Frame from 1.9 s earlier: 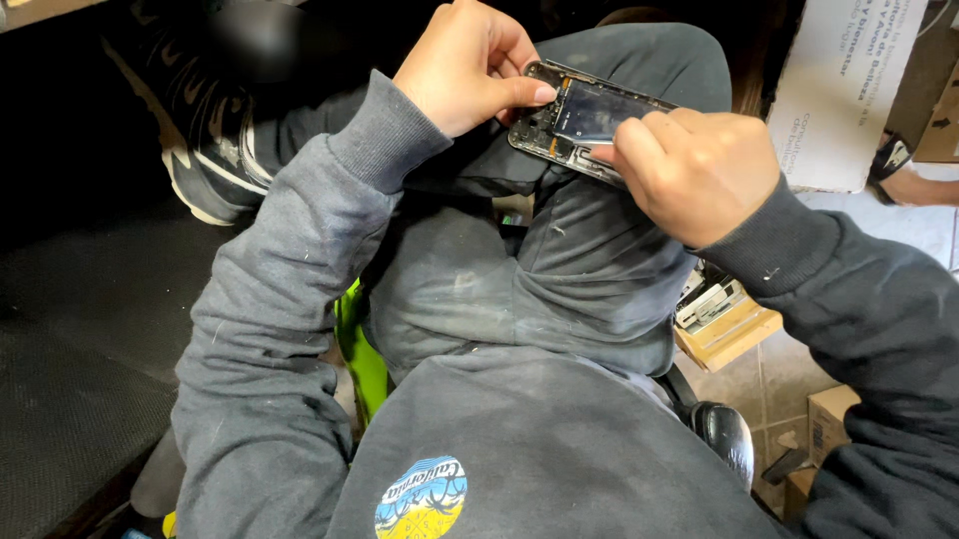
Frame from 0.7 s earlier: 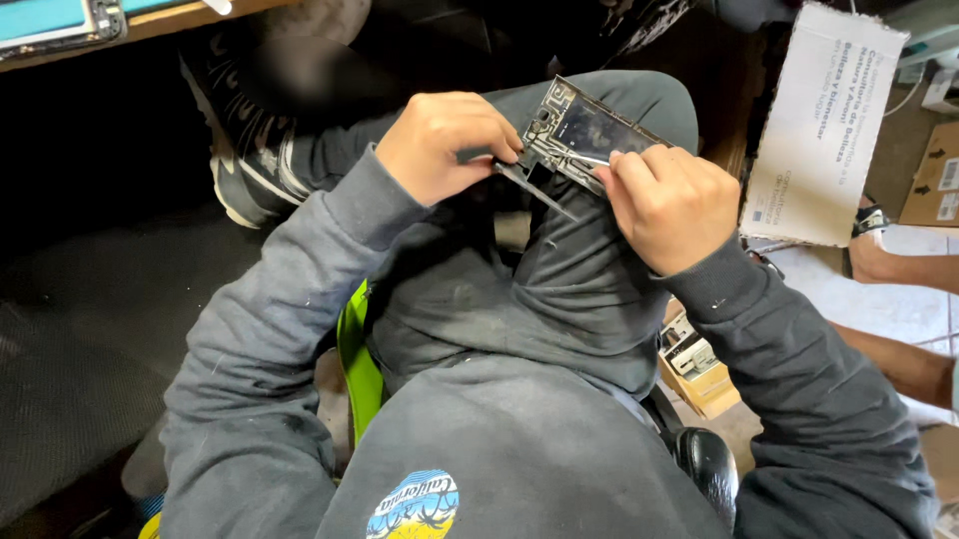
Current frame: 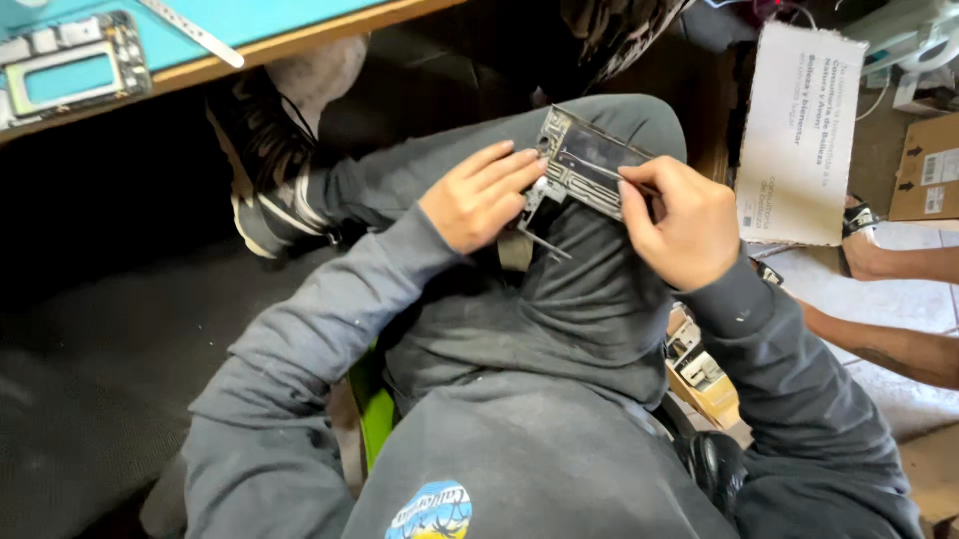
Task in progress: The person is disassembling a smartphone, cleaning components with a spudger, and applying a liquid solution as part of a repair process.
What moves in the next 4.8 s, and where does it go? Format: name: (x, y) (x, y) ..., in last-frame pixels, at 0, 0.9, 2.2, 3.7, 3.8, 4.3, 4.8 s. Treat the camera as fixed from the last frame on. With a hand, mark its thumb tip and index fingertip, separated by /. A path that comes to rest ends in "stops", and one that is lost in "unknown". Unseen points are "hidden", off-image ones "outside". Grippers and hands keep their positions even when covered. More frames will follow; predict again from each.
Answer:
phone body with black patterned panel: (595, 162) hidden (559, 162) stops
black plastic phone inner frame piece: (535, 210) (518, 209) (501, 206) (499, 204) (499, 202) (499, 205) (495, 198)
left hand: (529, 203)/(525, 199) (489, 210)/(527, 173) (467, 195)/(488, 204) (468, 192)/(488, 201) (467, 193)/(488, 201) (466, 192)/(486, 201) (479, 177)/(509, 172)
right hand: (621, 183)/(622, 174) outside outside outside outside outside outside

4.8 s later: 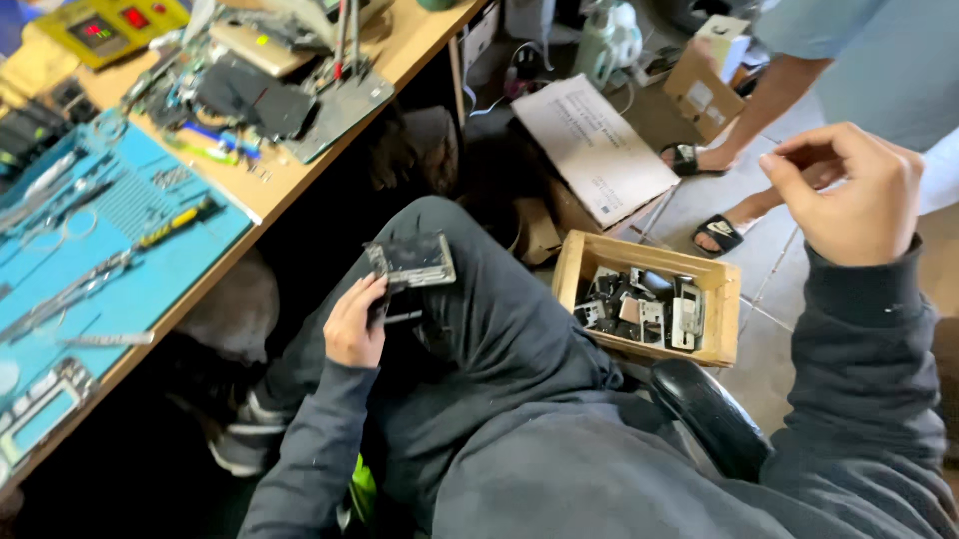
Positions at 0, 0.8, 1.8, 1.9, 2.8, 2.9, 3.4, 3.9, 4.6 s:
phone body with black patterned panel: (412, 260) (405, 252) (404, 255) (407, 253) (439, 241) (438, 256) (419, 270) (420, 270) (426, 284)
black plastic phone inner frame piece: (387, 310) (302, 268) outside outside hidden hidden hidden hidden hidden
left hand: (367, 304)/(382, 287) (342, 265)/(327, 256) outside outside (416, 273)/(411, 259) (428, 278)/(429, 268) (422, 288)/(358, 241) (413, 281)/(343, 242) (409, 275)/(397, 264)
right hand: (769, 150)/(785, 153) (419, 250)/(416, 221) (417, 248)/(416, 225) (422, 248)/(421, 223) (469, 241)/(470, 228) (469, 261)/(473, 244) (453, 269)/(446, 267) (445, 282)/(441, 282) (422, 286)/(427, 253)

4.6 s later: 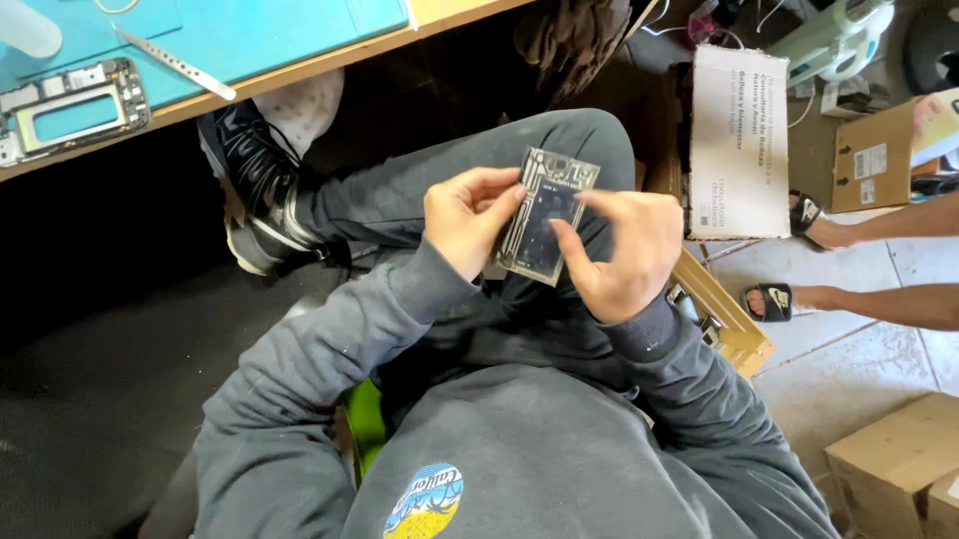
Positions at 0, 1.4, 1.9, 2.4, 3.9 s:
phone body with black patterned panel: (545, 214) (548, 211) (532, 258) (454, 211) (516, 189)
left hand: (526, 188)/(519, 168) (527, 193)/(526, 161) (530, 218)/(543, 205) (421, 190)/(435, 184) (480, 154)/(480, 87)
right hand: (549, 219)/(580, 189) (670, 153)/(670, 173) (519, 70)/(525, 70) outside (528, 248)/(479, 232)

